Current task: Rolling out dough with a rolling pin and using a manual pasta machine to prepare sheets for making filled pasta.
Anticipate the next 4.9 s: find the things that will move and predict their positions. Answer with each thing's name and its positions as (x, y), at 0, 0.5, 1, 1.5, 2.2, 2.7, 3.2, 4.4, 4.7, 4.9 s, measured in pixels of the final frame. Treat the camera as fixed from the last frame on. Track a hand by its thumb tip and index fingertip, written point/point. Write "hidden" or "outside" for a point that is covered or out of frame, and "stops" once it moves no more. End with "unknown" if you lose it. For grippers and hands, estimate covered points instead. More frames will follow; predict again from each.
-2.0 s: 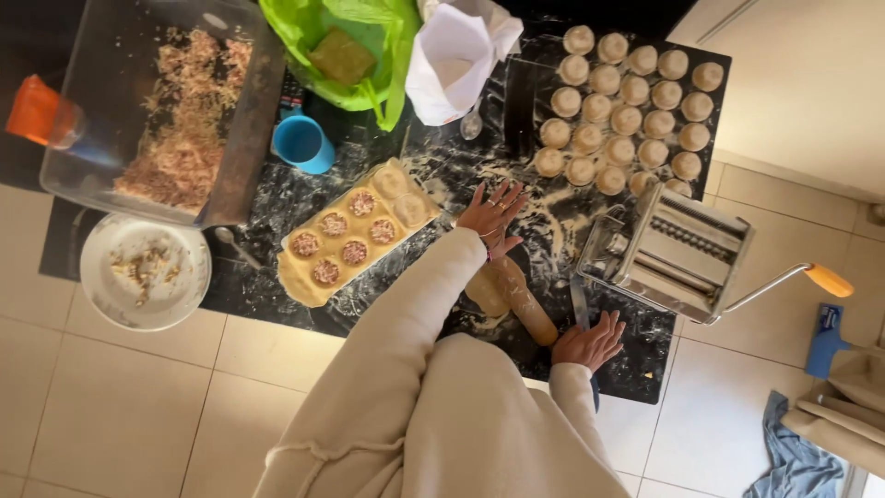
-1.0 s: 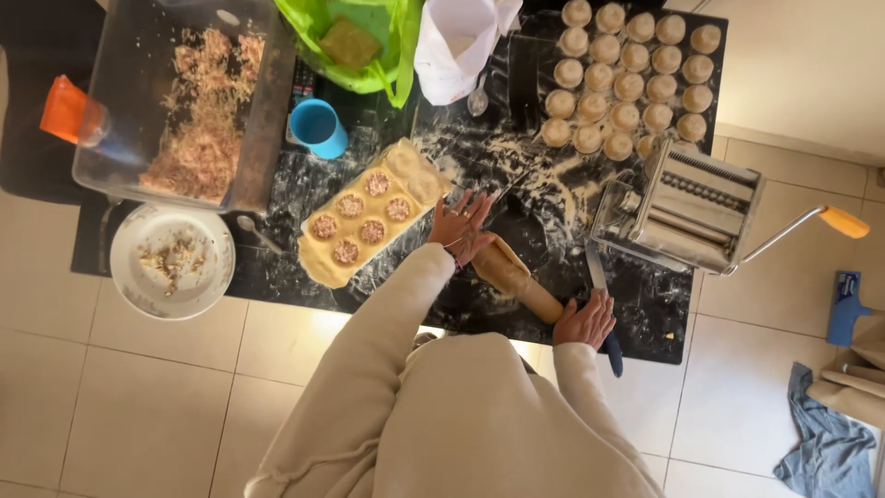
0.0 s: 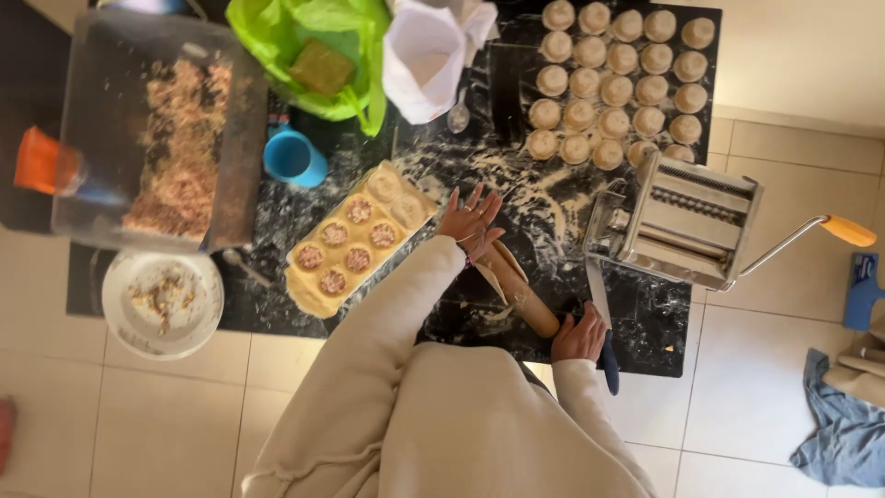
wooden rolling pin: (517, 290) (542, 271) (510, 284) (500, 299) (501, 330) (501, 319) (510, 294) (525, 262) stops
flattened piece of dough: (503, 271) (523, 261) (504, 274) (497, 289) (506, 282) (493, 224) (498, 254) (604, 304) (607, 294) (607, 294)
left hand: (502, 231)/(501, 195) (553, 199)/(549, 165) (501, 237)/(500, 200) (481, 317)/(499, 261) (510, 268)/(505, 262) (496, 197)/(489, 195) (484, 222)/(482, 231) (575, 276)/(576, 276) (554, 209)/(555, 219) (589, 181)/(556, 178)
right hand: (569, 316)/(588, 301) (603, 302)/(604, 303) (552, 322)/(560, 315) (524, 343)/(542, 315) (536, 365)/(550, 334) (541, 361)/(556, 338) (559, 311)/(581, 301) (617, 300)/(611, 288) (642, 298)/(647, 288) (687, 268)/(689, 268)

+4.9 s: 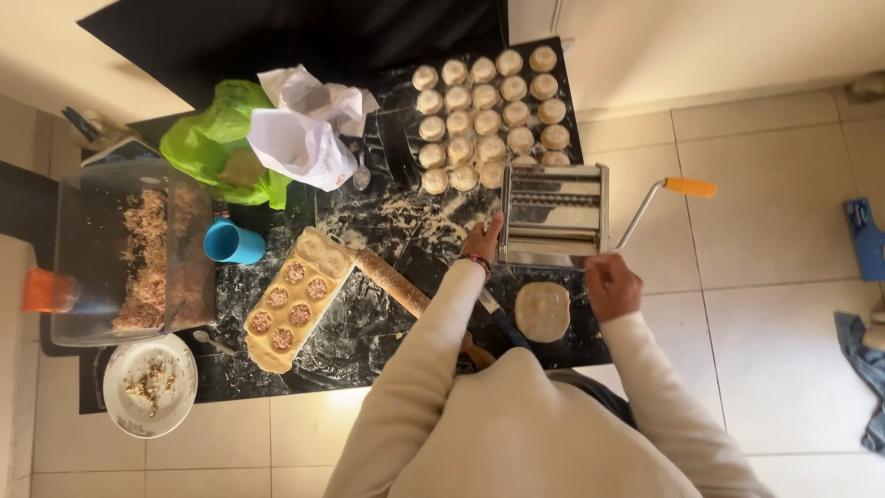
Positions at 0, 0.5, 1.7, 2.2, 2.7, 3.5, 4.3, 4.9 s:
flattened piece of dough: (542, 311) (542, 311) (542, 311) (542, 311) (542, 311) (542, 311) (531, 321) (545, 270)
steel pasta machine with orange-handled crank: (553, 214) (535, 207) (535, 193) (532, 195) (532, 195) (535, 204) stops
left hand: (496, 209)/(480, 214) (483, 212)/(484, 218) (489, 216)/(485, 207) (465, 208)/(471, 218) (467, 210)/(473, 217) (451, 238)/(466, 245) (532, 311)/(524, 293) (544, 262)/(542, 265)
right hand: (586, 263)/(591, 262) (547, 212)/(551, 212) (548, 218)/(549, 213) (545, 216)/(545, 210) (542, 219)/(542, 215) (555, 253)/(558, 252) (541, 312)/(554, 300) (573, 273)/(568, 262)

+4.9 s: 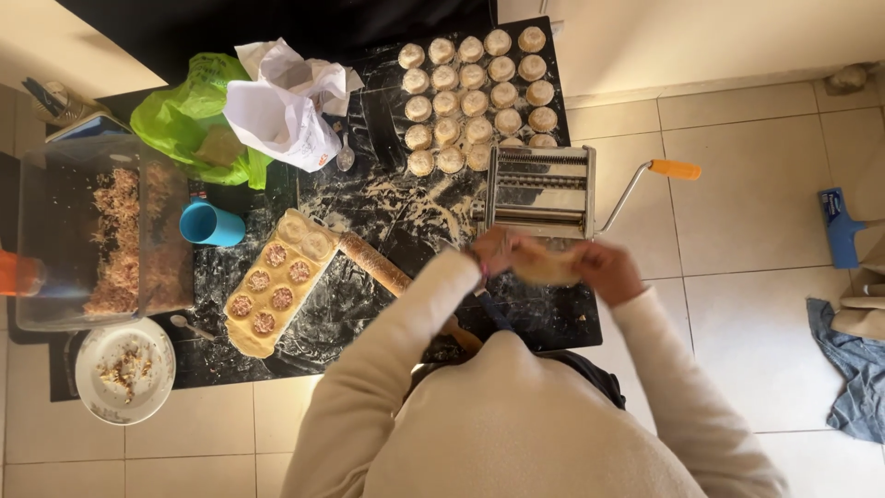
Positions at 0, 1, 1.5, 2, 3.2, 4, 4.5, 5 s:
flattened piece of dough: (545, 264) (544, 201) (537, 207) (541, 209) (539, 236) hidden hidden hidden
steel pasta machine with orange-handled crank: (541, 192) (540, 195) (534, 209) (542, 199) (539, 207) (532, 209) (536, 204) (532, 199)
left hand: (542, 256)/(540, 259) (547, 194)/(544, 188) (537, 198)/(533, 190) (538, 202)/(534, 194) (521, 272)/(536, 257) (496, 263)/(480, 256) (476, 207)/(473, 208) (465, 191)/(467, 216)
right hand: (572, 266)/(567, 255) (652, 188)/(653, 160) (591, 268)/(601, 260) (650, 278)/(661, 292) (654, 277)/(670, 265) (599, 312)/(614, 306) (654, 268)/(664, 255) (649, 265)/(660, 251)

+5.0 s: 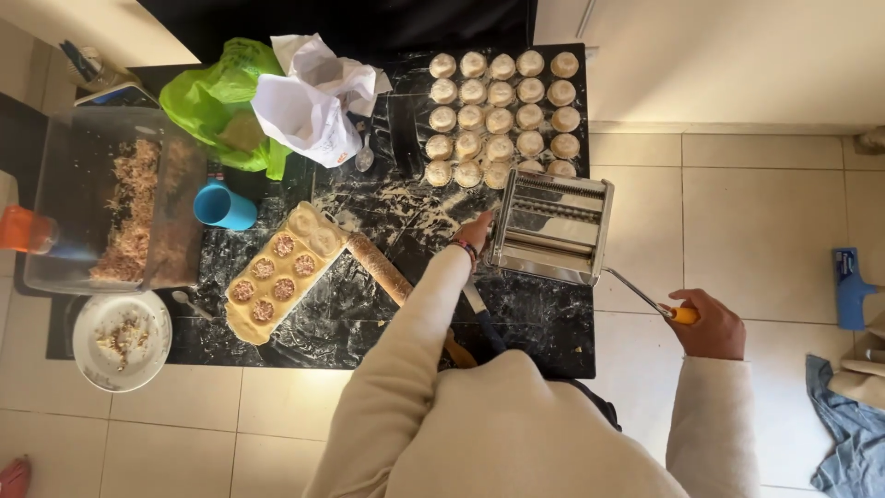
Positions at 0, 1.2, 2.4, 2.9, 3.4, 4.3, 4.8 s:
flattened piece of dough: hidden hidden hidden (528, 290) (507, 290) (552, 234) (551, 227)
left hand: (484, 207)/(484, 230) (497, 222)/(496, 229) (535, 281)/(516, 274) (522, 283)/(525, 289) (501, 288)/(495, 284) (532, 203)/(547, 205) (551, 215)/(563, 214)
right hand: (664, 308)/(677, 296) (672, 290)/(693, 283) (555, 302)/(557, 294) (545, 299)/(543, 300) (539, 305)/(549, 301) (562, 230)/(555, 222) (561, 229)/(553, 218)

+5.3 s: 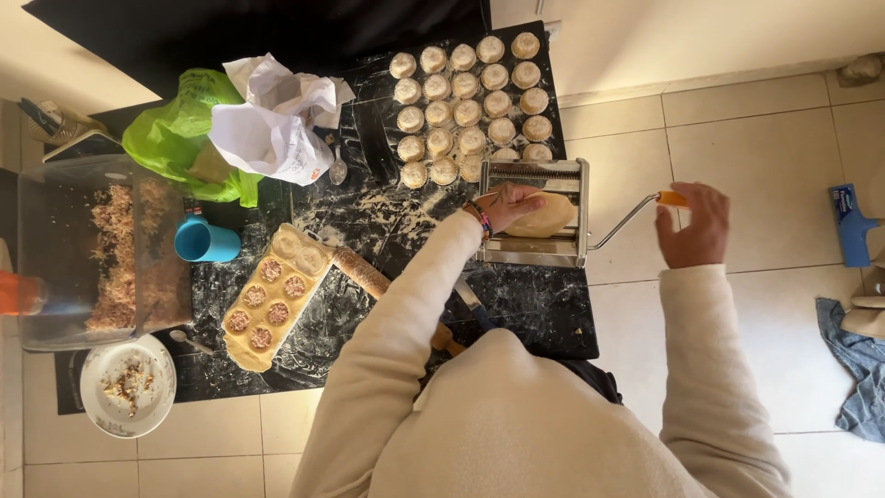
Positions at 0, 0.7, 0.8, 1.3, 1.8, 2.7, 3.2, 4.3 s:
flattened piece of dough: (543, 214) (535, 216) (533, 212) (527, 218) (519, 223) (509, 252) stops
left hand: (547, 203)/(551, 207) (537, 197)/(544, 200) (533, 197)/(541, 202) (536, 200)/(524, 212) (526, 208)/(525, 202) (486, 218)/(484, 213) (478, 260)/(481, 255) (466, 222)/(468, 221)
right hand: (663, 206)/(675, 189) (602, 266)/(608, 262) (601, 292)/(609, 293) (681, 238)/(680, 258) (605, 254)/(611, 243) (623, 195)/(641, 200) (628, 332)/(640, 322) (640, 273)/(651, 244)

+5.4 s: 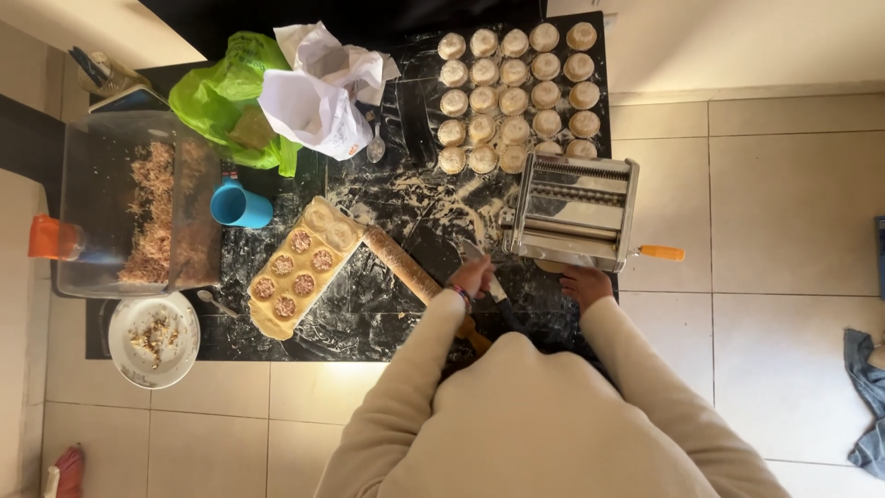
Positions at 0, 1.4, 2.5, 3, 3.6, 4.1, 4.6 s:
flattened piece of dough: (556, 267) (597, 216) (590, 213) (578, 218) stops
steel pasta machine with orange-handled crank: (574, 210) (562, 206) (561, 220) (558, 225) stops
left hand: (487, 253)/(495, 270) (573, 203)/(591, 199) (572, 213)/(586, 204) (569, 208)/(577, 203) (567, 212)/(566, 206) (573, 222)/(564, 207) (559, 229)/(556, 215)
right hand: (569, 266)/(568, 266) (662, 248)/(665, 247) (645, 339)/(658, 339) (686, 201)/(695, 202) (639, 346)/(648, 346) (697, 225)/(708, 231) (622, 273)/(632, 281)

